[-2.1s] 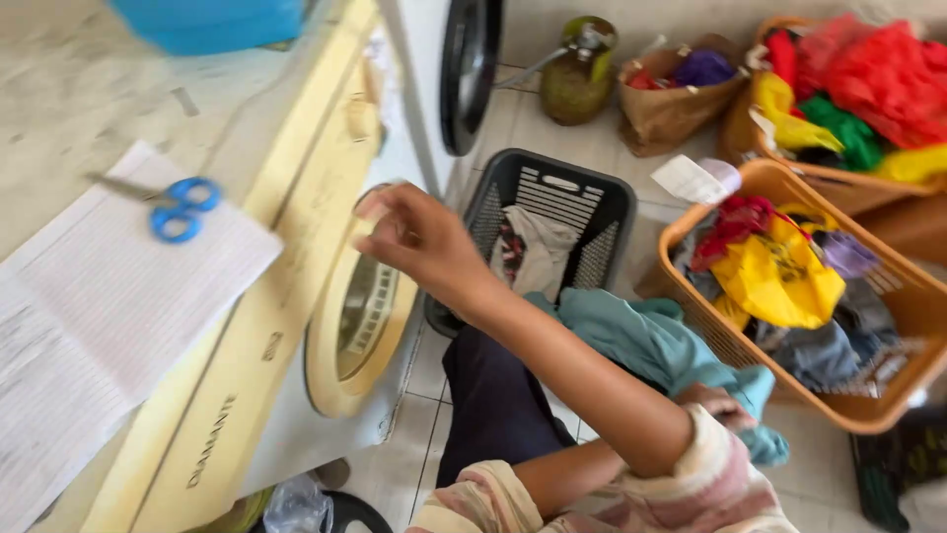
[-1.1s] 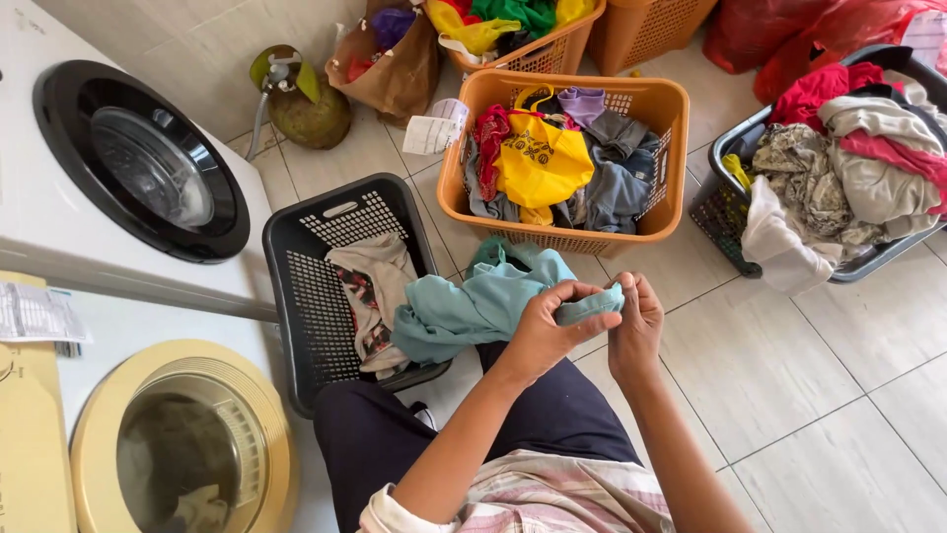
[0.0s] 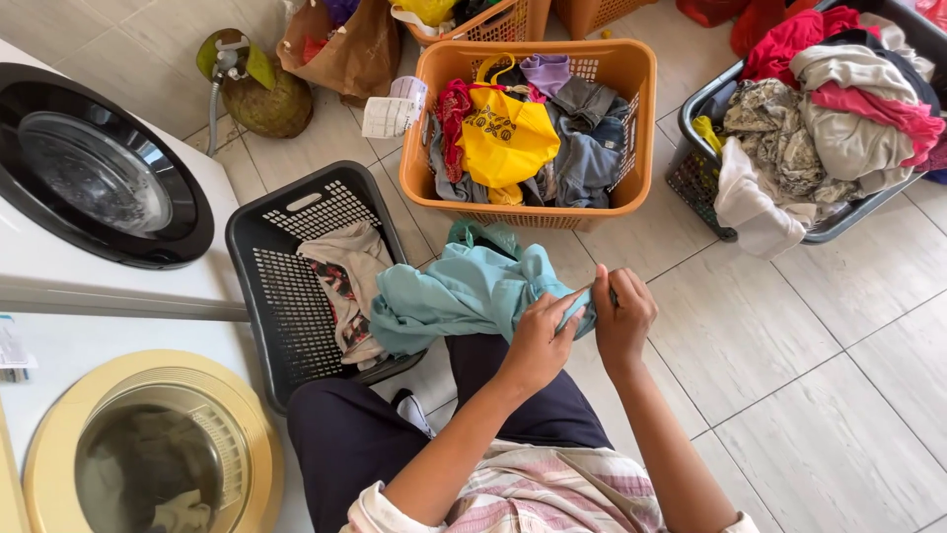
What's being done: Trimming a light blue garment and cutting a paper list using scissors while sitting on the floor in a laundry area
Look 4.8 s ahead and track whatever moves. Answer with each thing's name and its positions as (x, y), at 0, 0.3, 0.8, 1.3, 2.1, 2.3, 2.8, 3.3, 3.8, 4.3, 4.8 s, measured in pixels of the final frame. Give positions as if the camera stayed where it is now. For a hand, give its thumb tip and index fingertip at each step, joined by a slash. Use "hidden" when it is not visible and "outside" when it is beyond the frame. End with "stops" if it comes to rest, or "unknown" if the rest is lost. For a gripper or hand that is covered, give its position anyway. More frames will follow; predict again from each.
light blue garment: (468, 293) (465, 290) (461, 289) (459, 287) (454, 284) (449, 283) stops
left hand: (576, 316)/(589, 291) (572, 314)/(584, 290) (561, 311)/(571, 294) (544, 286)/(548, 272) (526, 279)/(533, 264) (524, 282)/(536, 271) (539, 301)/(536, 290) (525, 277)/(533, 306) (524, 276)/(539, 292) (529, 283)/(531, 317) (501, 271)/(521, 282)
right hand: (600, 265)/(610, 303) (592, 267)/(603, 302) (595, 260)/(602, 295) (622, 271)/(628, 270) (570, 278)/(572, 252) (552, 278)/(560, 265) (562, 269)/(566, 259) (583, 267)/(587, 245) (549, 317)/(573, 274) (533, 343)/(540, 279) (544, 296)/(549, 289)

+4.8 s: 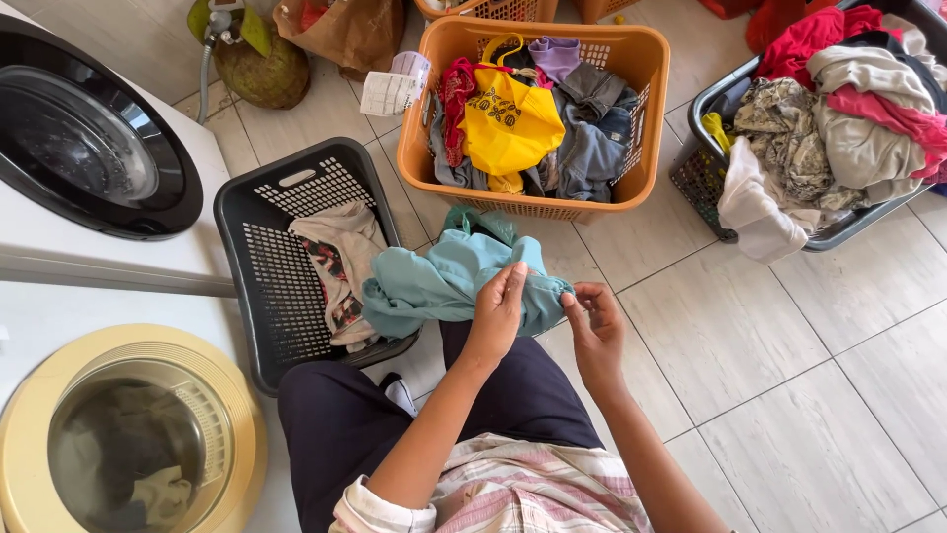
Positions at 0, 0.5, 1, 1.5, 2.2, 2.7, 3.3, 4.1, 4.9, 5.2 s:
light blue garment: (459, 278) (455, 278) (448, 280) (451, 281) (452, 281) (459, 280) (453, 282) (434, 285) stops
left hand: (520, 268)/(538, 281) (557, 305)/(533, 278) (536, 303)/(531, 297) (557, 303)/(550, 288) (547, 307)/(543, 310) (556, 305)/(549, 305) (526, 286)/(526, 272) (513, 299)/(502, 303) (529, 298)/(520, 297) (525, 305)/(514, 295)
right hand: (561, 297)/(566, 290) (563, 296)/(558, 291) (549, 289)/(567, 265) (559, 294)/(558, 287) (551, 302)/(555, 296) (604, 288)/(645, 270) (542, 303)/(546, 289) (535, 302)/(535, 297) (527, 305)/(528, 297) (538, 304)/(531, 307)

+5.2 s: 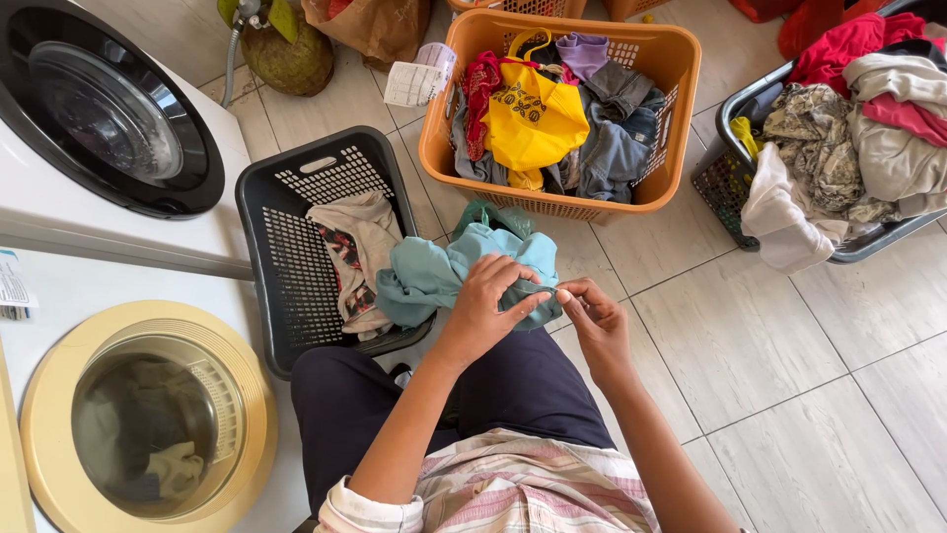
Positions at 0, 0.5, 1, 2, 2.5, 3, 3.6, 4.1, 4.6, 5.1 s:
left hand: (547, 295)/(536, 284) (537, 309)/(536, 297) (547, 309)/(543, 303) (542, 300)/(544, 290) (533, 292)/(540, 275) (512, 294)/(522, 270) (518, 303)/(529, 285) (524, 300)/(538, 284) (534, 286)/(546, 268) (545, 292)/(561, 283)
right hand: (559, 295)/(551, 297) (554, 287)/(547, 294) (567, 275)/(556, 283) (628, 280)/(612, 291) (547, 284)/(543, 287) (527, 278)/(534, 297) (522, 279)/(537, 303) (533, 276)/(544, 305) (569, 277)/(569, 271) (551, 287)/(554, 281)

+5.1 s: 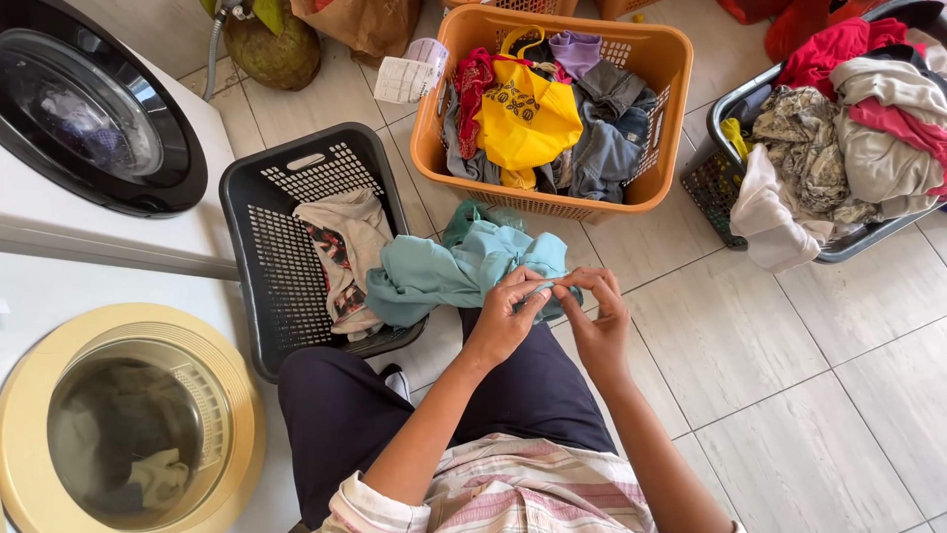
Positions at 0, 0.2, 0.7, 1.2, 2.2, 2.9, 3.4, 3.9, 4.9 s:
light blue garment: (462, 269) (466, 270) (472, 269) (472, 269) (465, 271) (462, 273) (563, 273) (660, 296) (627, 268)
blue-handled scissors: hidden hidden hidden hidden hidden hidden hidden (102, 84) (530, 218)
left hand: (547, 294)/(563, 285) (551, 297)/(569, 287) (566, 296)/(565, 289) (550, 288)/(559, 284) (553, 260)/(561, 265) (545, 285)/(546, 285) (689, 325)/(697, 314) (755, 361)/(773, 345) (719, 300)/(719, 293)
right hand: (553, 290)/(556, 284) (614, 276)/(613, 272) (641, 293)/(649, 286) (562, 297)/(572, 283) (573, 297)/(575, 293) (578, 300)/(585, 285) (541, 292)/(544, 264) (95, 106)/(124, 61) (541, 264)/(557, 222)

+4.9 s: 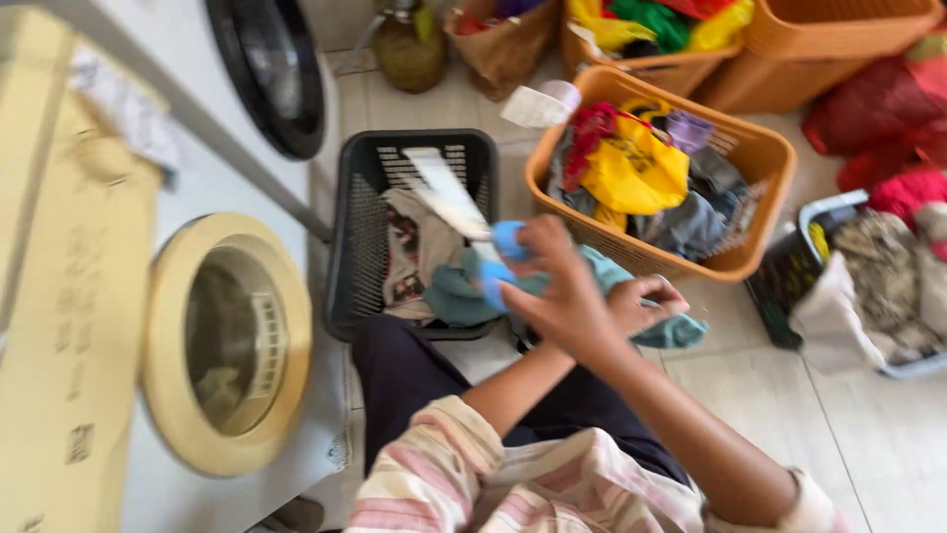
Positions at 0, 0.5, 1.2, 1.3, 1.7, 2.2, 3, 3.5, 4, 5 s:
light blue garment: (592, 284) (508, 285) (481, 290) (480, 291) (478, 291) (478, 290) (485, 287) stops
blue-handled scissors: (479, 241) (701, 354) (648, 321) (646, 320) (644, 318) (643, 317) (656, 351) (639, 355) (638, 361) (636, 378)
left hand: (682, 311)/(681, 304) (641, 296)/(640, 288) (630, 293)/(623, 291) (631, 293)/(622, 290) (636, 292)/(626, 289) (636, 293)/(629, 291) (646, 312)/(650, 300) (632, 304)/(622, 309) (639, 303)/(631, 302) (624, 307)/(620, 302)
right hand: (493, 287)/(506, 245) (694, 382)/(700, 373) (647, 350)/(655, 331) (644, 350)/(652, 327) (641, 345)/(649, 326) (642, 346)/(651, 328) (653, 368)/(638, 377) (630, 372)/(619, 378) (628, 379)/(615, 384) (625, 393)/(617, 392)

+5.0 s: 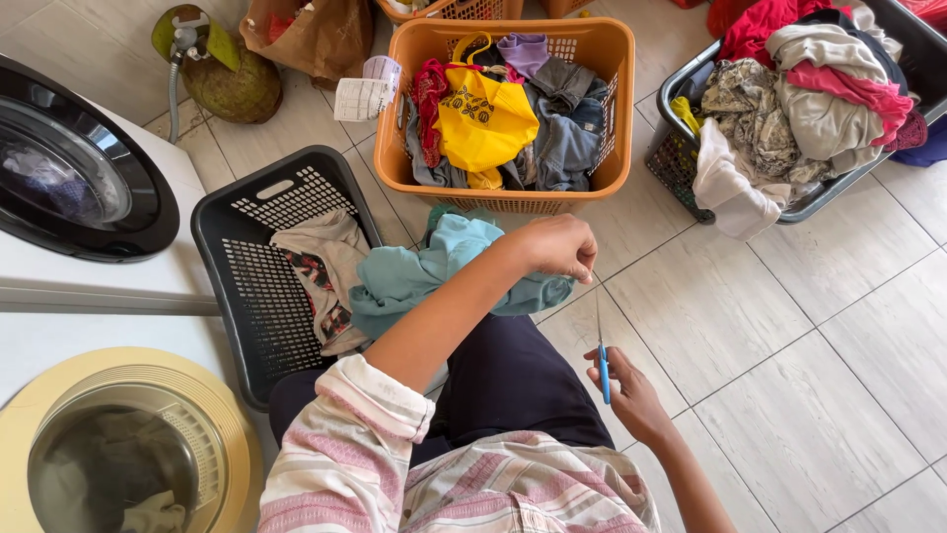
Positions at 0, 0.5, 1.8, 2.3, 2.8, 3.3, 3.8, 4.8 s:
blue-handled scissors: (602, 351) (594, 347) (590, 314) (590, 313) (594, 318) (611, 332) stops
left hand: (581, 281)/(577, 277) (563, 285)/(571, 281) (583, 279)/(579, 278) (580, 282)/(575, 278) (585, 279)/(579, 278) (622, 288)/(604, 285) (578, 279)/(569, 277) (571, 269)/(564, 271)
right hand: (588, 367)/(586, 366) (581, 367)/(587, 361) (585, 340)/(608, 334) (585, 338)/(609, 331) (590, 336)/(609, 338) (594, 337)/(610, 361) (592, 338)/(599, 360) (592, 353)/(609, 358)

